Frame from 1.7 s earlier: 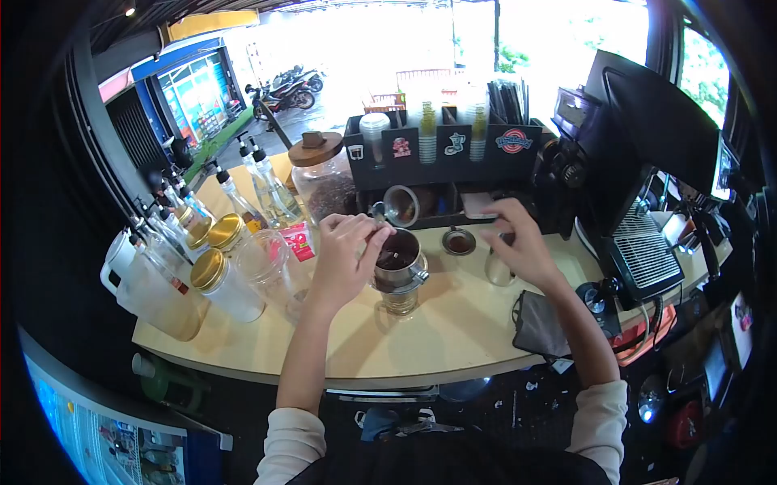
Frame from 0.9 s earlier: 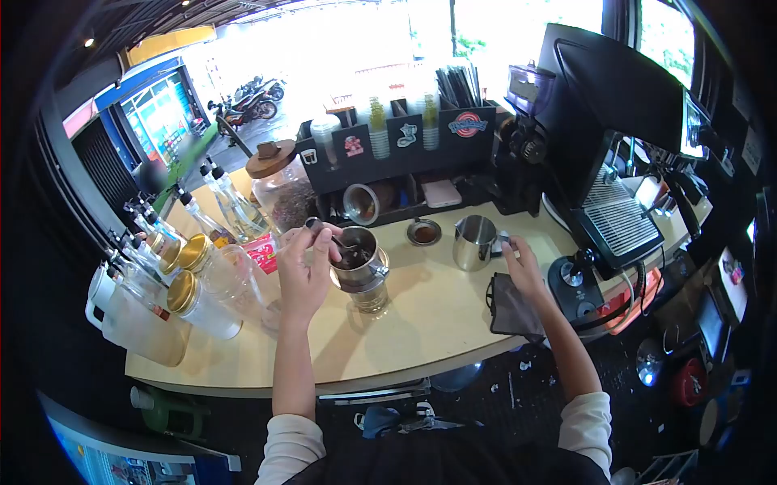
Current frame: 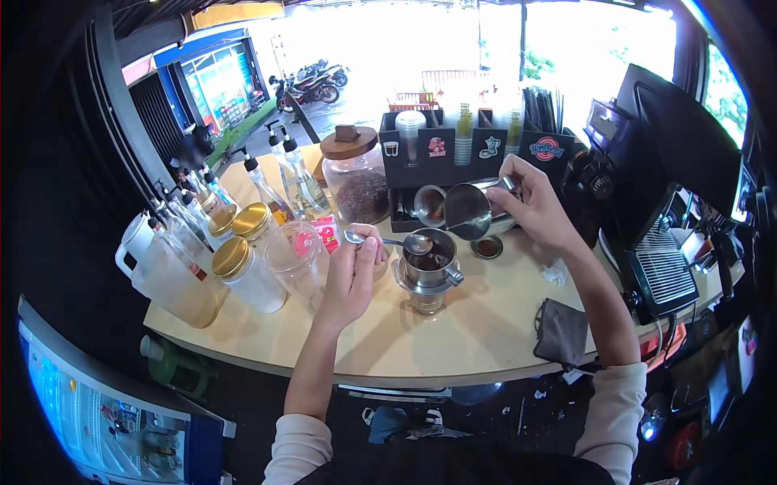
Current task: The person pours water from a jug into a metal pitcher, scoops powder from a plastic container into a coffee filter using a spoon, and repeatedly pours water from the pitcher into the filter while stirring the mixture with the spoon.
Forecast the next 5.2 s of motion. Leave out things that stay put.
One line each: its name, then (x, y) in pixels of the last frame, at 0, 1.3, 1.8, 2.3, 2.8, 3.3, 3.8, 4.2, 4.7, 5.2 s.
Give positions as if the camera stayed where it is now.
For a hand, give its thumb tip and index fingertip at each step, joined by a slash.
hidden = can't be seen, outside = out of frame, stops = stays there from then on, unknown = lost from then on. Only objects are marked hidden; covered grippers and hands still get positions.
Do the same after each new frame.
stainless steel pitcher: (478, 210) (450, 209) (440, 207) (450, 206) (464, 212) (477, 213) (503, 235) (450, 262) (247, 337) (253, 327)
metal spoon: (391, 241) (391, 243) (382, 242) (385, 243) (399, 246) (416, 254) (412, 269) hidden hidden hidden
left hand: (371, 237)/(380, 245) (373, 240)/(381, 249) (368, 241)/(372, 249) (373, 243)/(376, 248) (389, 246)/(391, 244) (406, 263)/(414, 252) (406, 283)/(416, 261) (350, 317)/(353, 292) (151, 317)/(149, 307) (132, 265)/(149, 254)
right hand: (488, 192)/(508, 191) (454, 197)/(472, 187) (444, 199)/(459, 188) (455, 193)/(471, 183) (469, 203)/(487, 192) (485, 192)/(507, 193) (528, 199)/(536, 211) (494, 218)/(503, 231) (246, 319)/(254, 320) (257, 320)/(266, 328)

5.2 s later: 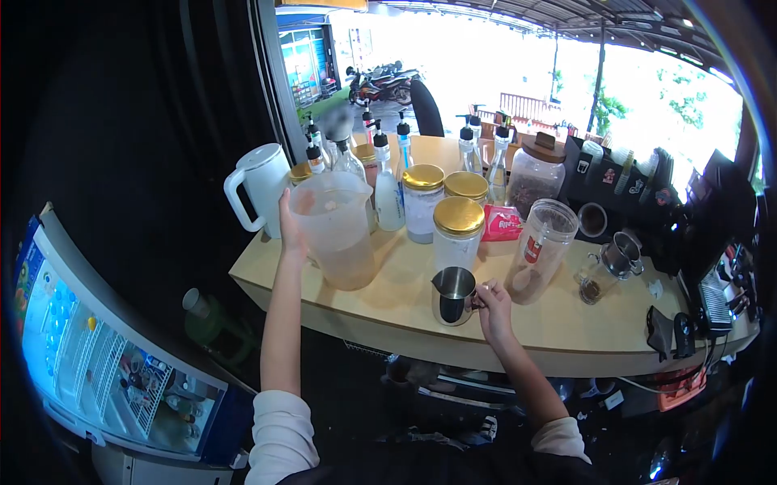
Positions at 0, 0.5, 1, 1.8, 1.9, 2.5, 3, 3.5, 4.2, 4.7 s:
stainless steel pitcher: (453, 295) (452, 295) (458, 298) (466, 300) (468, 301) (474, 303) stops
translucent plastic water jug: (335, 229) (347, 231) (376, 235) (407, 248) (410, 249) (415, 254) stops
left hand: (285, 190)/(306, 186) (308, 187)/(321, 179) (355, 195)/(362, 182) (408, 223)/(410, 205) (410, 225)/(412, 206) (413, 234)/(414, 212) unknown
right hand: (477, 285)/(485, 295) (477, 288)/(482, 297) (482, 291)/(489, 298) (488, 293)/(495, 299) (489, 293)/(497, 299) (498, 296)/(502, 303) stops

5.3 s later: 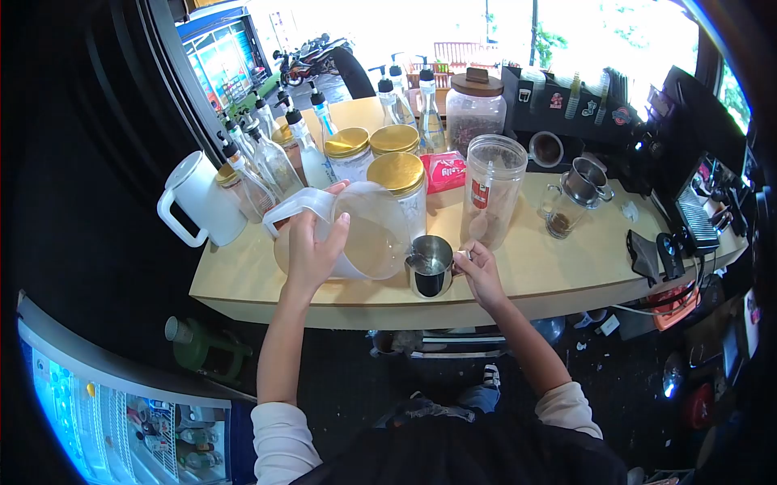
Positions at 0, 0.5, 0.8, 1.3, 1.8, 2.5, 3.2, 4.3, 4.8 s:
stainless steel pitcher: (430, 266) (429, 265) (424, 262) (392, 238) (416, 237) (630, 217) (639, 163) (624, 147) (634, 150)
translucent plastic water jug: (350, 232) (350, 231) (340, 227) (299, 223) (288, 228) (299, 225) stops
left hand: (342, 218)/(343, 186) (341, 215)/(341, 187) (316, 202)/(318, 179) (237, 193)/(251, 178) (240, 241)/(236, 228) (584, 214)/(580, 195) (588, 193)/(590, 183) (580, 186)/(580, 177) (580, 185)/(581, 176)
right hand: (456, 253)/(462, 258) (456, 251)/(463, 257) (450, 248)/(458, 253) (422, 216)/(430, 220) (448, 212)/(462, 219) (655, 202)/(657, 206) (649, 151)/(655, 154) (629, 134)/(637, 136) (639, 137)/(648, 138)

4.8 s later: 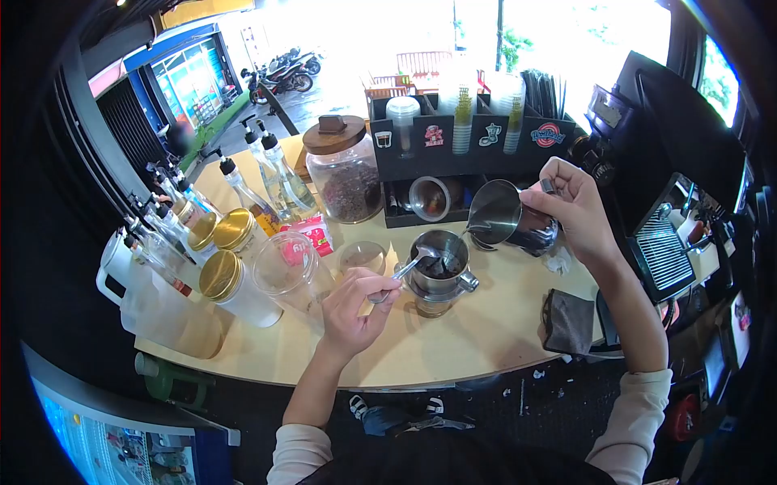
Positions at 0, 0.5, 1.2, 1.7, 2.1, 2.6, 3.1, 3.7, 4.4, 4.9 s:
stainless steel pitcher: (510, 218) (488, 222) (515, 240) (504, 224) (514, 246) (518, 277) (525, 278) (511, 281) stops
metal spoon: (406, 269) (408, 275) (404, 274) (403, 276) (406, 274) (413, 267) (370, 267) (382, 305) (399, 311) (399, 311)
left hand: (396, 289)/(392, 281) (401, 295)/(395, 287) (399, 295)/(395, 287) (398, 300)/(394, 291) (404, 293)/(400, 284) (404, 286)/(397, 276) (350, 295)/(341, 293) (376, 319)/(374, 310) (344, 357)/(324, 341) (317, 331)/(291, 282)
right hand: (524, 193)/(546, 191) (500, 192)/(523, 191) (524, 206)/(545, 205) (511, 193)/(532, 192) (536, 218)/(550, 223) (539, 258)/(549, 264) (546, 262)/(551, 270) (542, 245)/(553, 235) (310, 283)/(300, 273) (274, 300)/(276, 290)

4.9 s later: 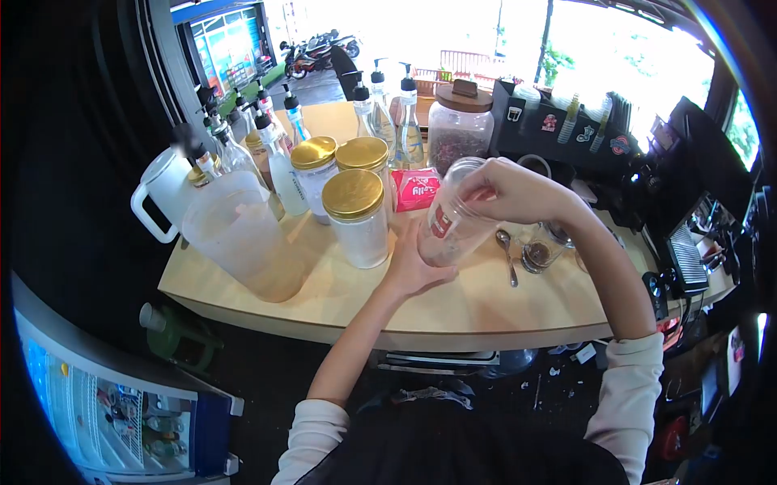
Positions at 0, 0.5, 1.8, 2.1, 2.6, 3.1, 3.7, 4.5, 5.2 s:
clear plastic powder container: (454, 216) (463, 228) (462, 233) (459, 226) (457, 210) (453, 204) (452, 202) (446, 205) (444, 208)
white plastic spoon: hidden hidden hidden (477, 220) (524, 177) (607, 190) (598, 192) (600, 205) (592, 208)
right hand: (473, 211)/(466, 205) (468, 253)/(446, 242) (467, 253)/(453, 235) (499, 224)/(490, 223) (557, 188)/(544, 183) (620, 209)/(616, 196) (611, 209)/(607, 196) (616, 229)/(612, 212) (611, 238)/(606, 216)

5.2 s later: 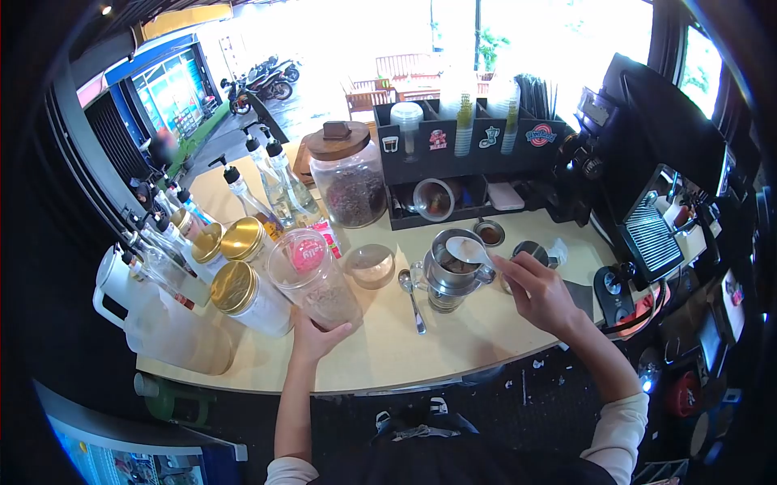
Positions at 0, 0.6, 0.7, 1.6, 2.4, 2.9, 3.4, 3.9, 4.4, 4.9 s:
stainless steel pitcher: (528, 257) (528, 257) (528, 257) (528, 257) (530, 249) (515, 217) (504, 216) (502, 216) (511, 214) (513, 208)
white plastic spoon: (474, 252) (295, 263) (294, 268) hidden hidden hidden hidden hidden hidden hidden
left hand: (354, 329)/(327, 290) (347, 323)/(303, 287) (344, 322)/(302, 285) (465, 282)/(427, 229) (465, 285)/(438, 238) stops
right hand: (510, 279)/(496, 257) (330, 250)/(316, 244) (322, 254)/(307, 248) (559, 267)/(557, 255) (556, 228)/(556, 237) (533, 188)/(540, 196) (511, 191)/(525, 192) (508, 190)/(523, 193) (518, 189)/(532, 189) (517, 183)/(531, 183)

